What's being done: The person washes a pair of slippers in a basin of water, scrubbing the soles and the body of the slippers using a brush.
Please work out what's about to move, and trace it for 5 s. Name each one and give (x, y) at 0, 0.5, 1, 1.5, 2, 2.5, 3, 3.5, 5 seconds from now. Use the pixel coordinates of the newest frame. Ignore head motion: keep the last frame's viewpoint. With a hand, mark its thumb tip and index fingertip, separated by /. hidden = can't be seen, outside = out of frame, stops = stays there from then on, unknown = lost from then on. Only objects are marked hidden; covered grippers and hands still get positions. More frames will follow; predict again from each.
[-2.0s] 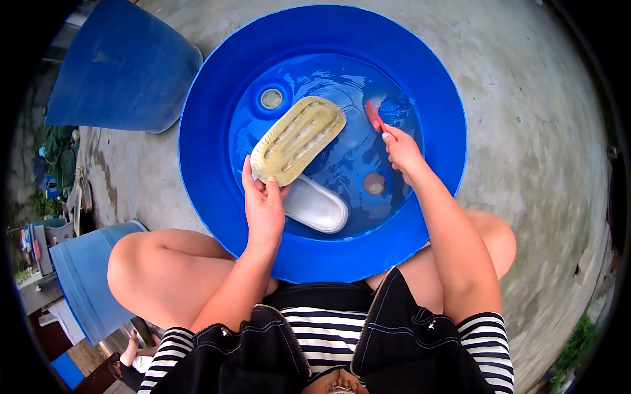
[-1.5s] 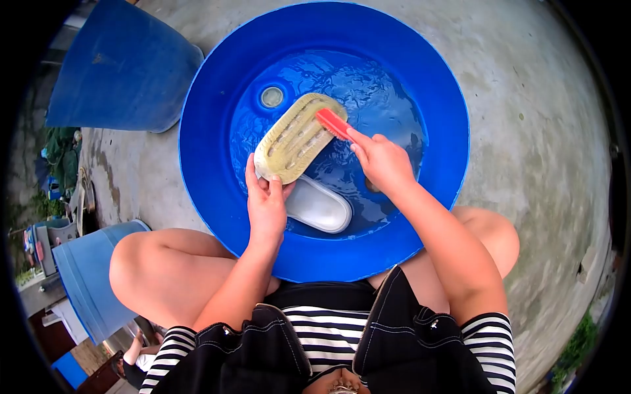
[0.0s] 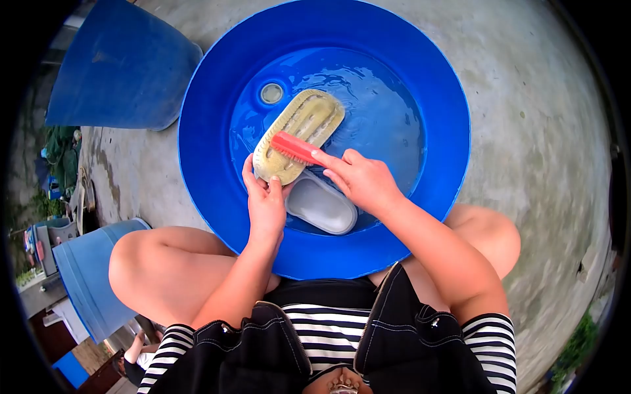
red scrub brush: (306, 153) (323, 133) (313, 129) (323, 112) (337, 113) (363, 105) (347, 109) (300, 154) (315, 127)
white slipper with bear design: (299, 136) (300, 137) (301, 142) (312, 139) (312, 138) (317, 143) (314, 141) (315, 136) (307, 139)
left hand: (275, 173)/(253, 155) (276, 172)/(258, 155) (278, 165)/(256, 154) (274, 160)/(280, 161) (280, 160)/(288, 166) (279, 162)/(286, 165) (277, 161)/(285, 165) (286, 174)/(275, 166) (281, 174)/(275, 164)
right hand: (328, 174)/(317, 154) (344, 157)/(334, 137) (334, 155)/(323, 131) (345, 146)/(338, 120) (355, 142)/(345, 118) (374, 128)/(370, 110) (361, 138)/(355, 116) (326, 180)/(312, 159) (335, 155)/(325, 131)

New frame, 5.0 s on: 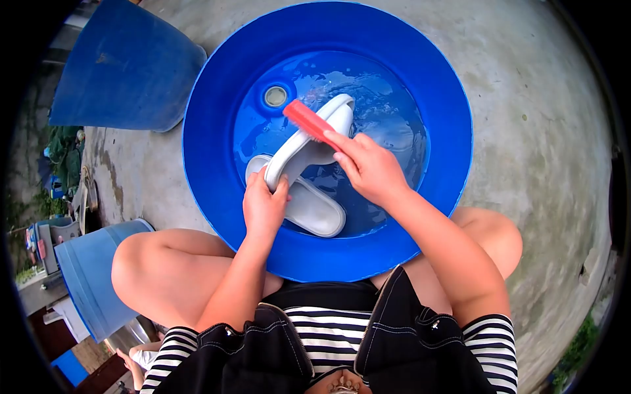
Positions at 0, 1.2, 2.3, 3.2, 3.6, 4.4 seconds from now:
red scrub brush: (318, 129) (365, 108) (317, 139) (319, 138) (409, 117) (304, 154)
left hand: (285, 176)/(278, 166) (290, 179)/(286, 171) (294, 181)/(289, 173) (294, 182)/(289, 174) (294, 182)/(290, 175) (287, 182)/(284, 173)
right hand: (339, 157)/(329, 134) (368, 136)/(363, 118) (339, 163)/(327, 142) (339, 166)/(329, 144) (406, 131)/(413, 120) (329, 184)/(317, 160)

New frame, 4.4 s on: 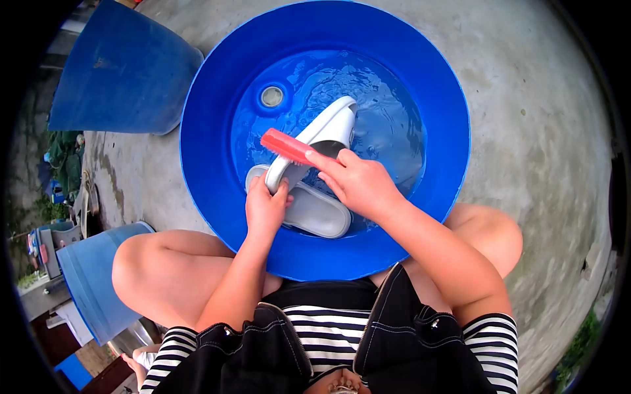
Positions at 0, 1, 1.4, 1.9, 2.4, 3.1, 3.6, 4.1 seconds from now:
red scrub brush: (299, 152) (369, 112) (326, 123) (342, 115) (309, 139) (389, 102) (280, 151) (275, 157)
white slipper with bear design: (314, 141) (306, 140) (306, 143) (311, 144) (311, 143) (309, 143) (278, 150) (288, 152)
left hand: (284, 180)/(281, 171) (280, 176)/(276, 170) (285, 175)/(280, 169) (286, 177)/(279, 168) (285, 178)/(281, 169) (284, 174)/(278, 166) (257, 160)/(242, 150) (276, 169)/(261, 156)
right hand: (324, 180)/(311, 157) (377, 130)/(377, 113) (350, 142)/(342, 127) (360, 139)/(353, 121) (333, 166)/(322, 145) (396, 120)/(401, 106) (315, 183)/(294, 157) (311, 189)/(289, 161)

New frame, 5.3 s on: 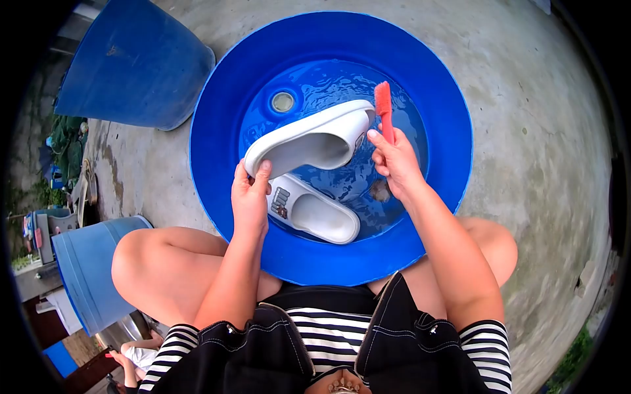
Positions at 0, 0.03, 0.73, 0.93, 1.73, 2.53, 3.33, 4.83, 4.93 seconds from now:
red scrub brush: (385, 112) (386, 112) (361, 118) (383, 103) (364, 113) (403, 115) (360, 120) (311, 145) (303, 154)
white slipper with bear design: (310, 139) (311, 139) (296, 158) (275, 157) (313, 166) (302, 147) (310, 153) (308, 142) (308, 137)
left hand: (268, 161)/(265, 154) (269, 162)/(266, 154) (288, 171)/(298, 157) (279, 166)/(282, 149) (272, 156)/(296, 157) (290, 187)/(284, 170) (293, 190)/(289, 177) (285, 176)/(271, 167) (280, 167)/(266, 160)
right hand: (371, 128)/(376, 128) (369, 129)/(377, 127) (335, 161)/(333, 147) (372, 134)/(373, 129) (349, 150)/(366, 114) (403, 138)/(411, 123) (369, 143)/(366, 126) (334, 174)/(320, 150) (329, 181)/(313, 156)

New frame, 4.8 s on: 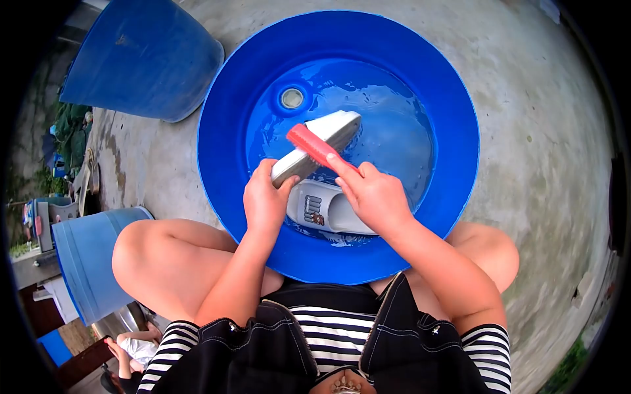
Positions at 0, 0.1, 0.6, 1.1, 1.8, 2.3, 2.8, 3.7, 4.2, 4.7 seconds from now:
red scrub brush: (322, 153) (313, 161) (327, 132) (372, 113) (328, 132) (297, 178) (377, 152) (328, 153) (381, 126) (355, 144)
white slipper with bear design: (317, 147) (318, 143) (311, 139) (304, 137) (305, 138) (307, 133) (286, 147) stops
white slipper with bear design: (334, 208) (334, 208) (334, 208) (334, 208) (334, 208) (334, 208) (350, 205) (352, 159) (323, 146) (327, 148)
left hand: (294, 181)/(279, 171) (289, 172)/(276, 164) (293, 167)/(282, 157) (287, 168)/(275, 157) (288, 175)/(284, 158) (289, 180)/(284, 160) (296, 208)/(285, 171) (329, 185)/(331, 176) (303, 189)/(296, 171) (302, 189)/(297, 169)
right hand: (343, 182)/(330, 158) (338, 189)/(324, 165) (351, 160)/(341, 134) (382, 139)/(383, 119) (349, 164)/(338, 137) (333, 200)/(314, 178) (388, 172)/(394, 155) (340, 186)/(342, 173) (381, 151)/(384, 126) (374, 168)/(361, 151)

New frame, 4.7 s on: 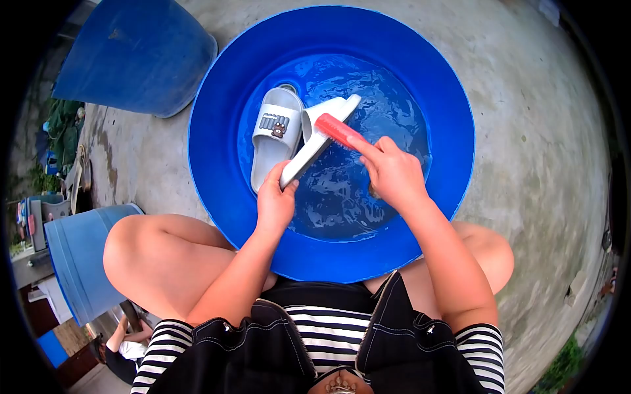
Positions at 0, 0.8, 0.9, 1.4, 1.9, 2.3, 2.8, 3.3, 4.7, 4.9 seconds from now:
red scrub brush: (347, 136) (311, 182) (317, 172) (368, 125) (401, 122) (358, 130) (353, 131) (377, 118) (328, 150) (331, 142)
white slipper with bear design: (318, 138) (323, 135) (321, 135) (323, 142) (326, 146) (323, 147) (326, 146) stops
left hand: (293, 182)/(289, 162) (296, 182)/(291, 163) (297, 183)/(292, 164) (295, 185)/(293, 165) (295, 188)/(293, 168) (296, 191)/(293, 170) (299, 188)/(296, 168) (300, 190)/(298, 171) (302, 192)/(301, 172) (304, 189)/(303, 169)
right hand: (366, 160)/(353, 142) (338, 200)/(321, 185) (345, 190)/(327, 174) (383, 147)/(376, 131) (406, 140)/(404, 125) (368, 157)/(361, 138) (371, 155)/(364, 137) (387, 143)/(383, 123) (350, 177)/(338, 156) (352, 168)/(339, 147)

